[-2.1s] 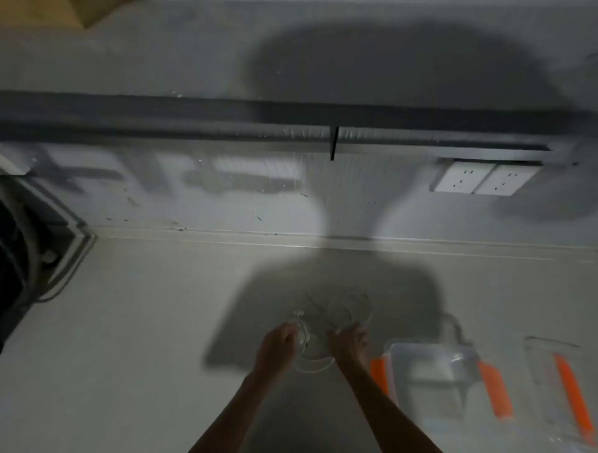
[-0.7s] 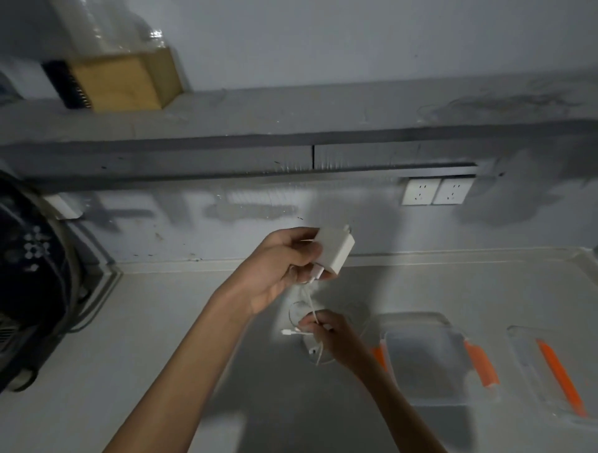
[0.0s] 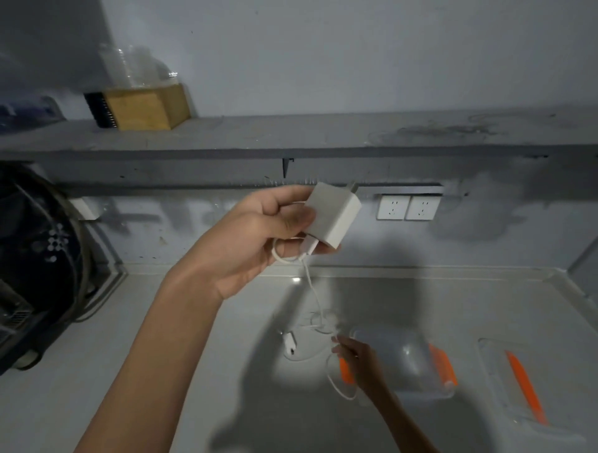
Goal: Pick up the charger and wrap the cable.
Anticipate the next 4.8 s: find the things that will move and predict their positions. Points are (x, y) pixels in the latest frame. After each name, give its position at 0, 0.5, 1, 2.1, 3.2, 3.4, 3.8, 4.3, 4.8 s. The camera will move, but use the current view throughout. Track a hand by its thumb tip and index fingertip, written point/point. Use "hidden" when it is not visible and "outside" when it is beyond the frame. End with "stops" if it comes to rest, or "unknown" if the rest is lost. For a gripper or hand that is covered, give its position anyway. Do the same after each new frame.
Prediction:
larger white charger with cable: (331, 216) (413, 246) outside (449, 100) (503, 124) (508, 169) outside (491, 149) outside
left hand: (321, 218)/(336, 198) outside/(595, 246) outside (433, 119)/(425, 74) (470, 144)/(465, 112) (468, 186)/(476, 152) outside (460, 166)/(454, 133) (531, 292)/outside
right hand: (341, 353)/(331, 342) (423, 358)/(422, 362) (461, 328)/(447, 306) (484, 280)/(469, 281) (522, 287)/(507, 281) (582, 292)/(580, 276) outside (513, 306)/(500, 306) outside

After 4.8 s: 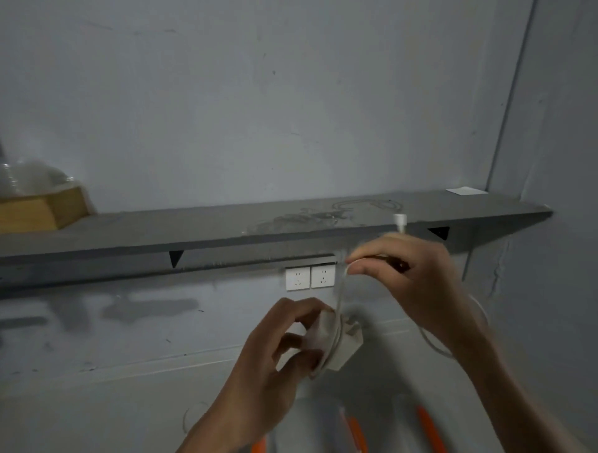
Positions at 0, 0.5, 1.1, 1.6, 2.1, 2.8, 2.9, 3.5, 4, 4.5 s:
larger white charger with cable: (334, 342) (268, 259) (319, 329) (264, 282) (285, 319) (320, 358) (318, 358) (277, 328) (277, 334) (250, 349)
left hand: (308, 354)/(332, 315) (266, 272)/(257, 247) (303, 346)/(317, 307) (261, 300)/(256, 274) (280, 323)/(275, 303) (294, 360)/(312, 330) (295, 364)/(316, 332) (267, 358)/(278, 318) (259, 326)/(274, 319) (227, 329)/(247, 321)
right hand: (355, 260)/(348, 260) (283, 382)/(273, 399) (326, 289)/(319, 294) (285, 392)/(273, 380) (339, 358)/(331, 356) (338, 276)/(330, 284) (329, 286)/(323, 286) (291, 346)/(271, 350) (290, 346)/(289, 321) (279, 380)/(272, 362)

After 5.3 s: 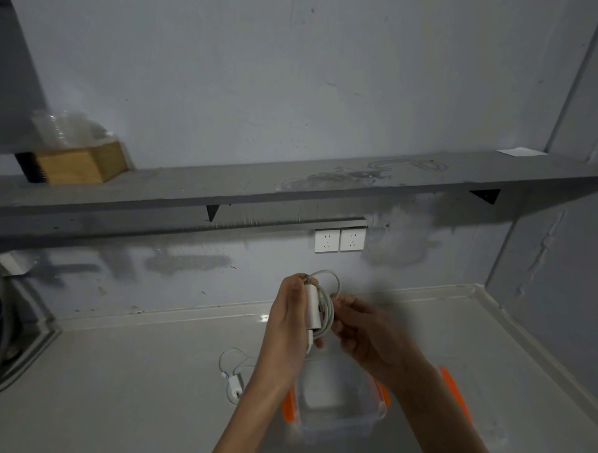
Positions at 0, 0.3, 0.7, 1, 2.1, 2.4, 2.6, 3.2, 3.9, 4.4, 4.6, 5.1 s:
larger white charger with cable: (316, 307) (317, 313) (315, 304) (300, 296) (316, 300) (317, 310) (320, 320) (301, 327) (301, 325) (328, 301) (345, 297) (308, 302)
left hand: (303, 279)/(325, 288) (304, 283)/(322, 296) (311, 285)/(322, 273) (281, 276)/(298, 269) (317, 285)/(299, 284) (328, 310)/(298, 308) (342, 322)/(308, 306) (322, 337)/(299, 312) (324, 342)/(298, 305) (339, 305)/(330, 280) (352, 299)/(346, 278) (312, 304)/(305, 281)
right hand: (331, 309)/(328, 307) (330, 313)/(318, 321) (319, 319)/(312, 295) (319, 335)/(321, 311) (343, 325)/(340, 307) (346, 314)/(355, 298) (343, 312)/(352, 296) (317, 312)/(323, 303) (318, 311)/(326, 308) (347, 299)/(340, 291) (359, 287)/(358, 287) (313, 299)/(311, 291)

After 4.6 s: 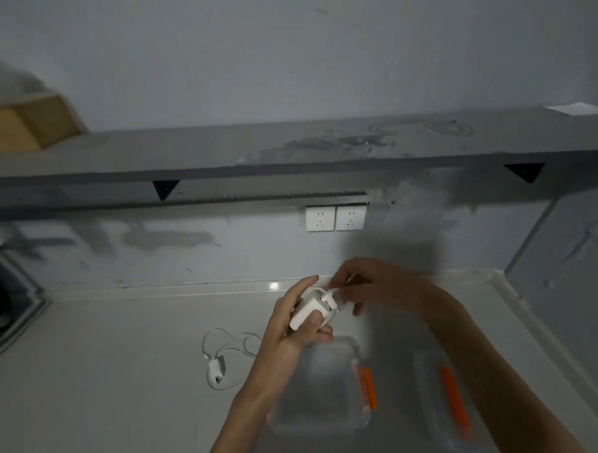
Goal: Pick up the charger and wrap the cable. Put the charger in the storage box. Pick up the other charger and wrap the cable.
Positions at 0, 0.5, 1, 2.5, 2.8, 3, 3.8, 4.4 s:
larger white charger with cable: (311, 309) (270, 306) (218, 307) (288, 375) (288, 376) (295, 386) (297, 396) (297, 396)
smaller white charger with cable: (216, 370) (216, 370) (216, 370) (216, 370) (216, 370) (216, 370) (216, 357) (152, 277)
left hand: (322, 310)/(318, 280) (277, 308)/(270, 280) (228, 316)/(215, 291) (278, 371)/(277, 367) (267, 373)/(276, 368) (273, 365)/(269, 365) (220, 363)/(222, 359) (120, 276)/(131, 254)
right hand: (335, 292)/(332, 293) (280, 301)/(278, 291) (260, 310)/(250, 297) (295, 391)/(296, 380) (293, 391)/(306, 388) (293, 391)/(309, 384) (240, 339)/(232, 321) (199, 336)/(204, 348)

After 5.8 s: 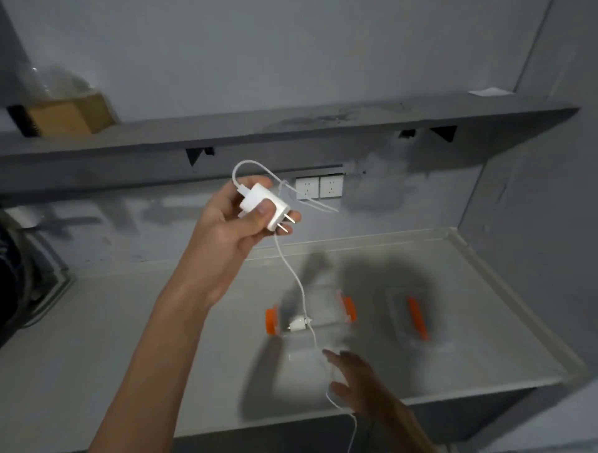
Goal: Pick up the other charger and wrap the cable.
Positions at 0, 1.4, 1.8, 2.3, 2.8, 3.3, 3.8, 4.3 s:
smaller white charger with cable: (265, 206) (264, 224) (255, 247) (247, 249) (233, 246) (236, 259) (253, 242) (240, 224)
left hand: (272, 207)/(275, 184) (265, 218)/(275, 216) (267, 239)/(270, 238) (265, 247)/(262, 239) (253, 242)/(254, 241) (258, 259)/(261, 240) (254, 245)/(259, 215) (249, 224)/(249, 219)
right hand: (327, 382)/(316, 353) (281, 286)/(266, 298) (257, 311)/(248, 319) (263, 287)/(271, 293) (245, 290)/(251, 290) (265, 215)/(260, 219) (272, 227)/(268, 230) (260, 301)/(249, 298)

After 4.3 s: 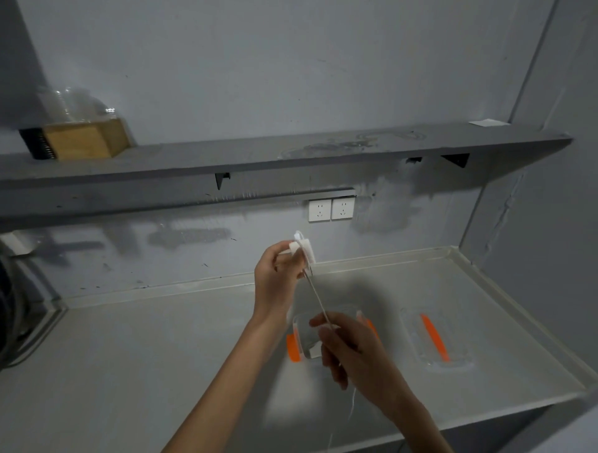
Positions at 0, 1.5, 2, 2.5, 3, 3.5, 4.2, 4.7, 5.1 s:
smaller white charger with cable: (303, 250) (302, 259) (344, 300) (325, 259) (338, 302) (323, 253) (337, 297) (311, 264) (315, 283)
left hand: (302, 250)/(299, 244) (301, 255)/(297, 249) (335, 302)/(348, 273) (315, 266)/(320, 232) (329, 299)/(344, 279) (317, 260)/(313, 241) (327, 301)/(335, 279) (306, 272)/(306, 249) (309, 282)/(311, 265)
right hand: (323, 329)/(312, 327) (323, 340)/(314, 340) (362, 257)/(355, 255) (341, 285)/(331, 300) (363, 266)/(354, 269) (333, 296)/(318, 305) (361, 243)/(350, 249) (318, 300)/(312, 326) (347, 290)/(339, 296)

